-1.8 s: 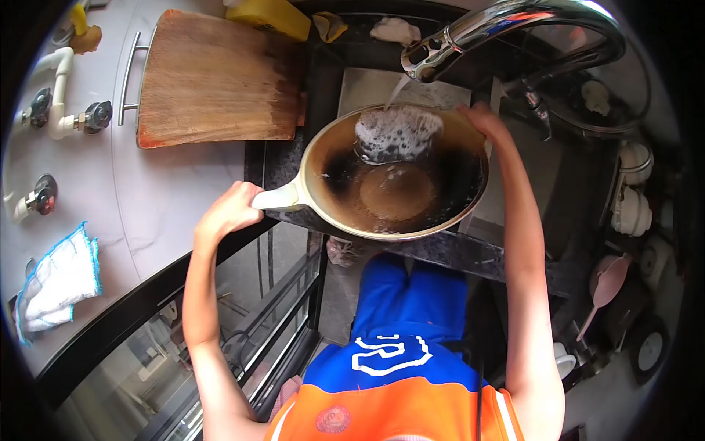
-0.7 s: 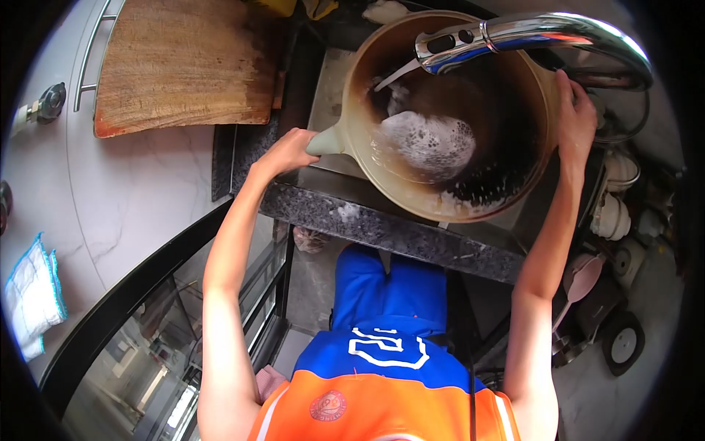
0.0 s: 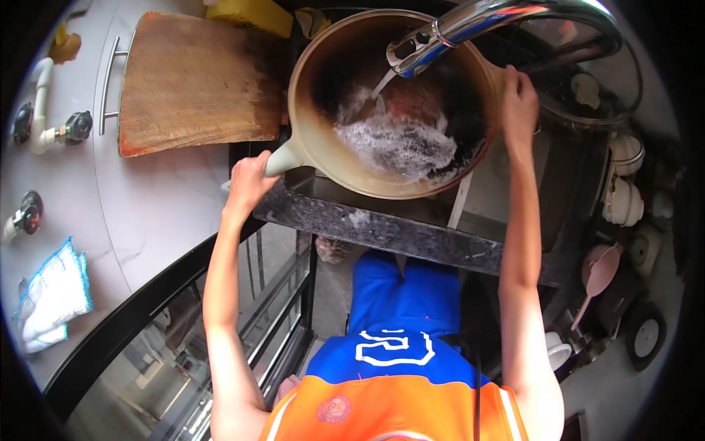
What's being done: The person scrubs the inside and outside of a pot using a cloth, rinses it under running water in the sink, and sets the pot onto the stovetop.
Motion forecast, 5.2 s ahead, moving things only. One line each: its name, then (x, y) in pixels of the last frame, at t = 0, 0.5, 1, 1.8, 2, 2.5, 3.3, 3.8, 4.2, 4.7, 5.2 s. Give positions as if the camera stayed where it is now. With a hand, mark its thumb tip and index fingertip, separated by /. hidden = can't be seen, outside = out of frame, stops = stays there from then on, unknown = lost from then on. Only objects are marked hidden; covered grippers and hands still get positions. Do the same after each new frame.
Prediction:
cream wok with long handle: (393, 106) (330, 92) (292, 87) (355, 128) (373, 147) (395, 169) (299, 146) (406, 174) (422, 136) (413, 98) (376, 79)
left hand: (279, 175)/(270, 166) (239, 203)/(226, 207) (220, 254)/(213, 256) (274, 246)/(268, 233) (289, 263)/(286, 253) (301, 274)/(299, 270) (234, 286)/(219, 276) (300, 262)/(298, 257) (323, 218)/(325, 212) (329, 176)/(330, 161) (292, 175)/(282, 169)
right hand: (510, 67)/(508, 72) (449, 35)/(440, 41) (423, 13)/(401, 12) (409, 29)/(414, 34) (413, 43)/(423, 51) (428, 60)/(441, 70) (370, 53)/(375, 59) (438, 77)/(451, 82) (473, 35)/(490, 46) (500, 16)/outside (501, 20)/(501, 27)

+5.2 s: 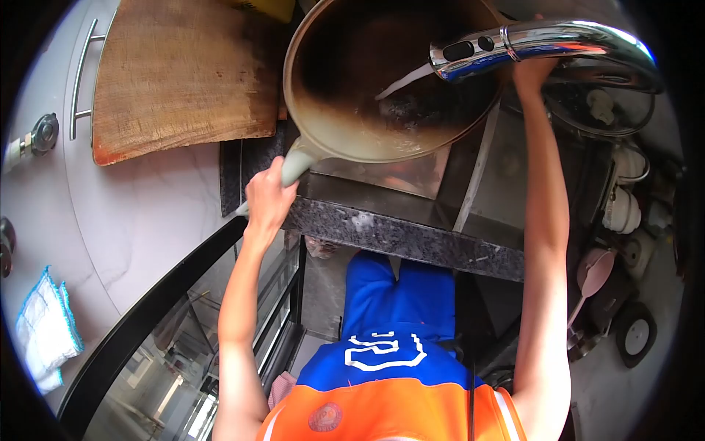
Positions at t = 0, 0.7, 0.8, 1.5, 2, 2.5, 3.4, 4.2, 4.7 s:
cream wok with long handle: (397, 75) (364, 167) (380, 176) (428, 131) (370, 108) (377, 142) (415, 104) (390, 106) (325, 132)
left hand: (293, 178)/(282, 171) (226, 248)/(217, 238) (246, 250)/(243, 236) (328, 228)/(316, 224) (288, 217)/(278, 218) (276, 233)/(271, 230) (311, 180)/(310, 170) (287, 196)/(284, 179) (224, 247)/(219, 233)
right hand: (532, 27)/(528, 33) (432, 82)/(431, 93) (438, 92)/(441, 96) (508, 30)/(514, 39) (464, 45)/(457, 61) (439, 94)/(436, 96) (501, 62)/(484, 60) (482, 62)/(466, 58) (394, 74)/(385, 72)

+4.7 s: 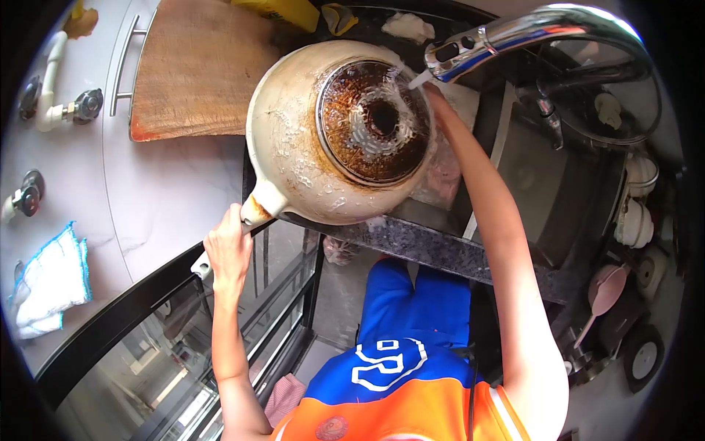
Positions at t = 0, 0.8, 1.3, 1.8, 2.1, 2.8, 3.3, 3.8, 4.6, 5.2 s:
cream wok with long handle: (342, 132) (350, 157) (395, 157) (428, 129) (425, 114) (354, 144) (420, 161) (428, 108) (333, 122) (308, 176)
left hand: (240, 230)/(237, 216) (203, 210)/(202, 193) (263, 233)/(264, 222) (352, 227)/(351, 217) (353, 207)/(353, 192) (236, 228)/(232, 220) (317, 247)/(316, 239) (358, 206)/(354, 194) (194, 208)/(191, 203) (122, 159)/(121, 153)
right hand: (409, 82)/(402, 81) (403, 86)/(389, 93) (473, 105)/(464, 101) (503, 72)/(488, 43) (514, 62)/(504, 36) (437, 107)/(431, 97) (481, 99)/(473, 89) (505, 50)/(500, 25) (430, 124)/(425, 107) (550, 126)/(536, 131)

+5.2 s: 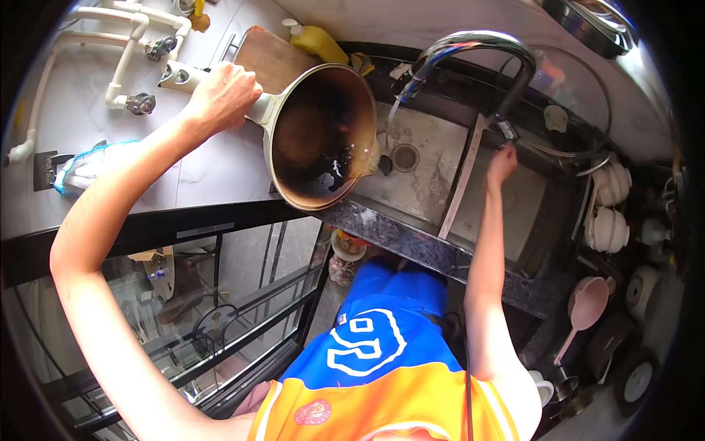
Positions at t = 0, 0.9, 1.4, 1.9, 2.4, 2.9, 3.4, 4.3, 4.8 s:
cream wok with long handle: (319, 137) (323, 171) (390, 183) (452, 320) outside outside stops
left hand: (232, 103)/(233, 99) (283, 110)/(288, 99) (255, 174)/(251, 162) (329, 291)/(330, 284) (443, 415)/(447, 412) (471, 439)/(474, 435) outside outside outside
right hand: (509, 142)/(500, 148) (332, 179)/(329, 168) (424, 201)/(418, 200) (483, 328)/(490, 315) outside outside outside outside outside

